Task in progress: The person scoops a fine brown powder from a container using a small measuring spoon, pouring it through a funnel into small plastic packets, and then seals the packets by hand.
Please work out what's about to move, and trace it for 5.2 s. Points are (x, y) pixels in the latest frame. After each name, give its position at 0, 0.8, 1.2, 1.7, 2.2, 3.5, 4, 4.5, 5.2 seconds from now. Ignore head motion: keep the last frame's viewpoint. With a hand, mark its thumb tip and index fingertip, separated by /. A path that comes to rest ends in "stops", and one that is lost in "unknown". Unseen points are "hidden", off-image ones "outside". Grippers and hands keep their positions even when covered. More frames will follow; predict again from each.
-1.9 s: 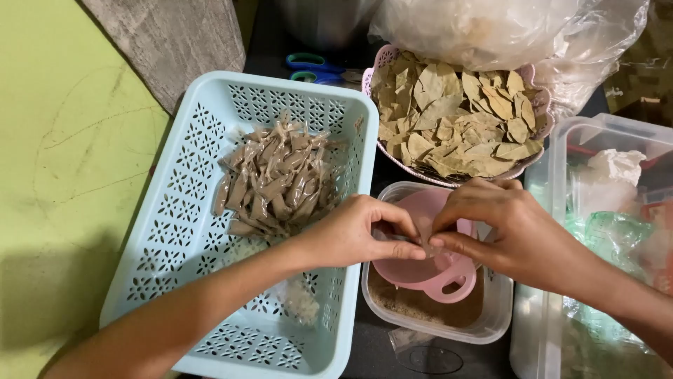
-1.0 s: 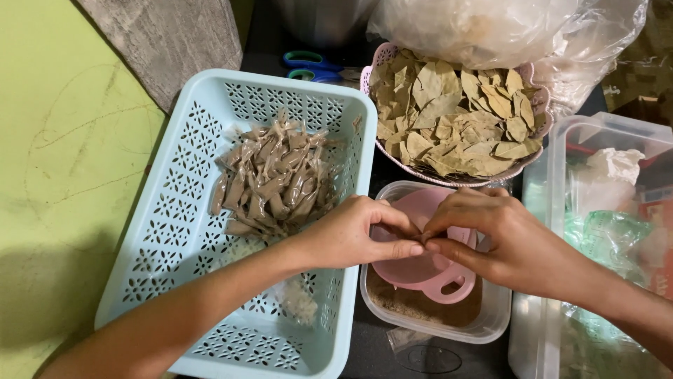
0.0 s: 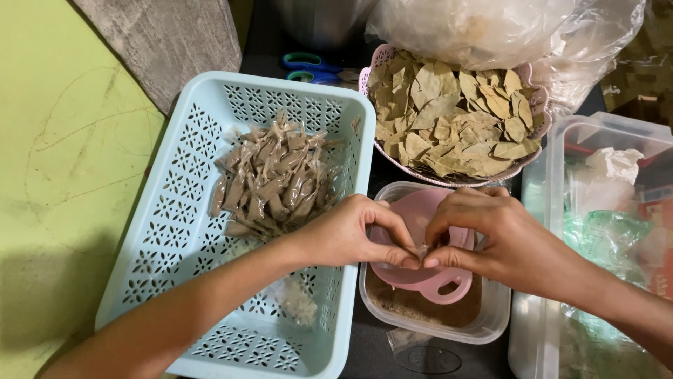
pink plastic funnel: (420, 244) (420, 244) (420, 244) (420, 244) (430, 239) (472, 172) (504, 175) (522, 159) (525, 159)
small clear plastic packet: (422, 253) (419, 245) (419, 247) (429, 242) (405, 239) (408, 240) (420, 251) stops
left hand: (414, 269)/(417, 256) (420, 258)/(426, 249) (415, 263)/(418, 251) (416, 256)/(417, 247) (408, 246)/(414, 238) (402, 241)/(412, 234) (408, 251)/(404, 241) (413, 249)/(410, 236) (413, 247)/(409, 233)
right hand: (426, 271)/(431, 251) (429, 250)/(427, 242) (426, 252)/(423, 243) (445, 253)/(431, 234) (485, 261)/(458, 249) (506, 220)/(512, 211) (545, 214)/(547, 191) (571, 191)/(570, 189) (571, 208)/(572, 185)

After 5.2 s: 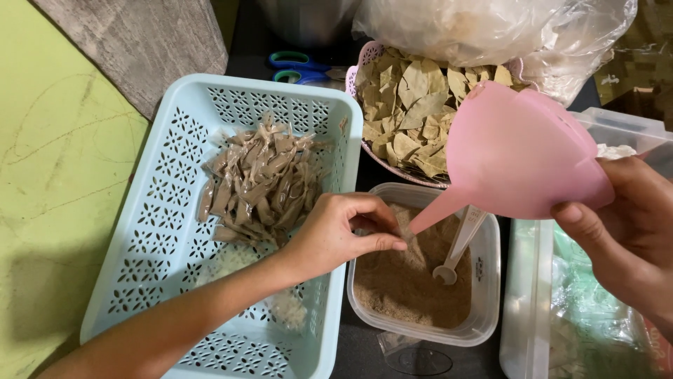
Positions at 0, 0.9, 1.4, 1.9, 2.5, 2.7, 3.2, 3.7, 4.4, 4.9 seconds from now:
pink plastic funnel: (517, 158) (497, 168) (481, 180) (468, 165) (382, 200) (383, 211) (366, 234) (361, 234) (363, 244) (356, 244)
small white measuring spoon: (454, 256) (454, 256) (454, 256) (454, 256) (454, 256) (454, 256) (454, 256) (452, 262) (443, 255) (435, 249)
left hand: (404, 250)/(400, 235) (404, 248)/(408, 225) (409, 239)/(409, 219) (369, 229)/(372, 206) (265, 225)/(353, 180) (332, 223)/(345, 203) (343, 219)/(324, 253) (339, 215)/(324, 242) (336, 215)/(309, 267) (333, 235)/(286, 261)
right hand: (565, 208)/(566, 184) (535, 222)/(549, 191) (512, 238)/(523, 210) (502, 234)/(502, 216) (400, 278)/(383, 259) (413, 310)/(387, 267) (478, 226)/(446, 218) (498, 236)/(464, 237) (435, 263)/(426, 265) (458, 243)/(440, 229)

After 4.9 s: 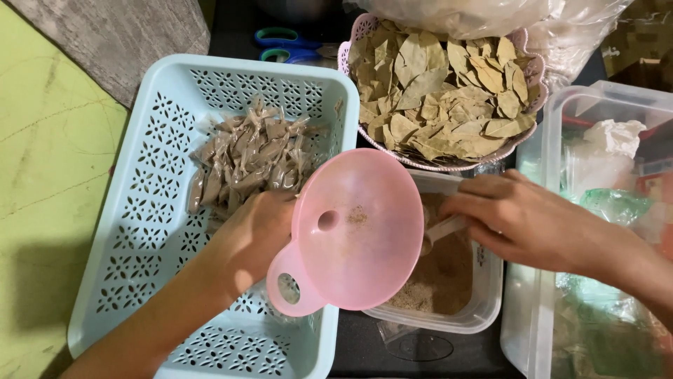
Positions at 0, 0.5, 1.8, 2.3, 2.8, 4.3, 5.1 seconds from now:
pink plastic funnel: (357, 230) (355, 228) (362, 212) (361, 217) (360, 212) (357, 213) (354, 217)
small white measuring spoon: (440, 232) (444, 217) (358, 197) (488, 138) (440, 208) (445, 214) (448, 202)
left hand: (333, 221)/(284, 249) (336, 218)/(295, 254) (320, 217)/(314, 228) (342, 219)/(321, 255) (343, 212)/(323, 247) (337, 216)/(293, 249) (334, 220)/(298, 257)
right hand: (461, 224)/(443, 211) (464, 205)/(456, 202) (405, 203)/(387, 182) (537, 143)/(523, 127) (478, 207)/(449, 192) (465, 213)/(450, 203) (475, 202)/(454, 202)

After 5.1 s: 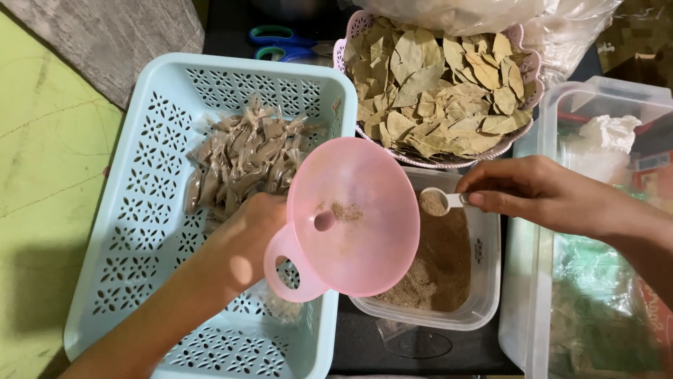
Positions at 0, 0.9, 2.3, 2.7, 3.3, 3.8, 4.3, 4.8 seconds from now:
small white measuring spoon: (447, 201) (442, 214) (372, 196) (364, 200) (454, 167) (445, 201) (437, 230) (451, 182)
left hand: (332, 220)/(296, 258) (322, 221)/(307, 259) (336, 217)/(315, 267) (329, 211)/(295, 258) (335, 229)/(309, 257) (335, 218)/(339, 242) (329, 219)/(321, 251) (325, 221)/(307, 260)
right hand: (474, 201)/(452, 200) (472, 215)/(446, 213) (423, 207)/(391, 190) (409, 206)/(384, 193) (489, 178)/(476, 159) (447, 233)/(432, 243) (470, 227)/(433, 232) (484, 181)/(456, 174)

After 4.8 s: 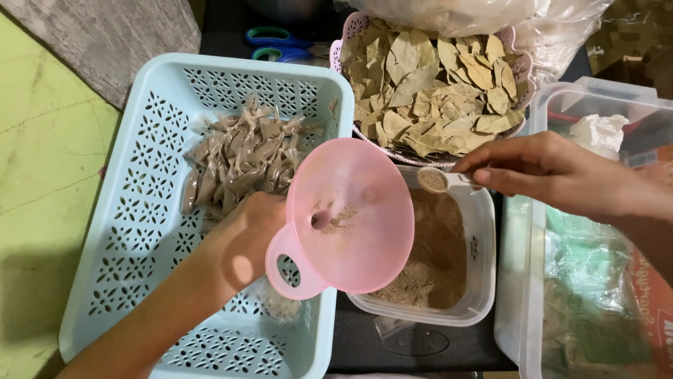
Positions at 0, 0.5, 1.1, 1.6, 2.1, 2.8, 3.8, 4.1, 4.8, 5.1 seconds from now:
pink plastic funnel: (350, 216) (352, 218) (352, 216) (353, 213) (354, 215) (352, 215) (297, 144) (337, 124) (379, 131) (400, 144)
small white measuring spoon: (446, 180) (335, 212) (347, 198) (352, 198) (365, 190) (359, 205) (397, 233) (398, 235) (406, 234) (406, 234)
left hand: (323, 219)/(305, 258) (323, 221)/(286, 258) (321, 233)/(292, 262) (322, 216)/(290, 259) (316, 208)/(299, 266) (313, 212)/(297, 268) (271, 177)/(321, 177) (297, 138)/(356, 143) (410, 214)/(399, 188) (411, 212)/(402, 181)
right hand: (478, 179)/(451, 173) (371, 195)/(351, 194) (388, 186)/(364, 181) (400, 204)/(368, 189) (393, 183)/(387, 177) (399, 206)/(382, 199) (435, 232)/(414, 214) (426, 229)/(407, 205) (428, 213)/(404, 159) (440, 200)/(426, 145)

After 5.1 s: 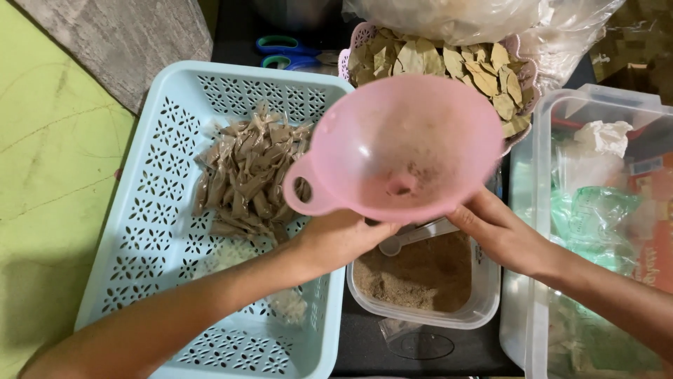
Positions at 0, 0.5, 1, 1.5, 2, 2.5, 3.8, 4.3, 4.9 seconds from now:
pink plastic funnel: (405, 149) (402, 133) (400, 135) (413, 144) (408, 130) (442, 147) (436, 151) (424, 139) (423, 143)
small clear plastic packet: (414, 220) (414, 220) (402, 235) (400, 238) (401, 239) (396, 245) stops
left hand: (415, 216)/(407, 185) (409, 217)/(404, 190) (411, 218)/(408, 192) (407, 223)/(407, 198) (412, 219)/(408, 200) (409, 231)/(410, 209) (409, 228)/(412, 213) (410, 227)/(407, 209) (413, 234)/(408, 209)
right hand: (444, 205)/(430, 150) (440, 200)/(419, 147) (427, 246)/(415, 161) (436, 216)/(418, 156) (441, 208)/(419, 155) (436, 211)/(414, 166) (436, 216)/(410, 183) (437, 211)/(417, 161) (444, 220)/(417, 178)

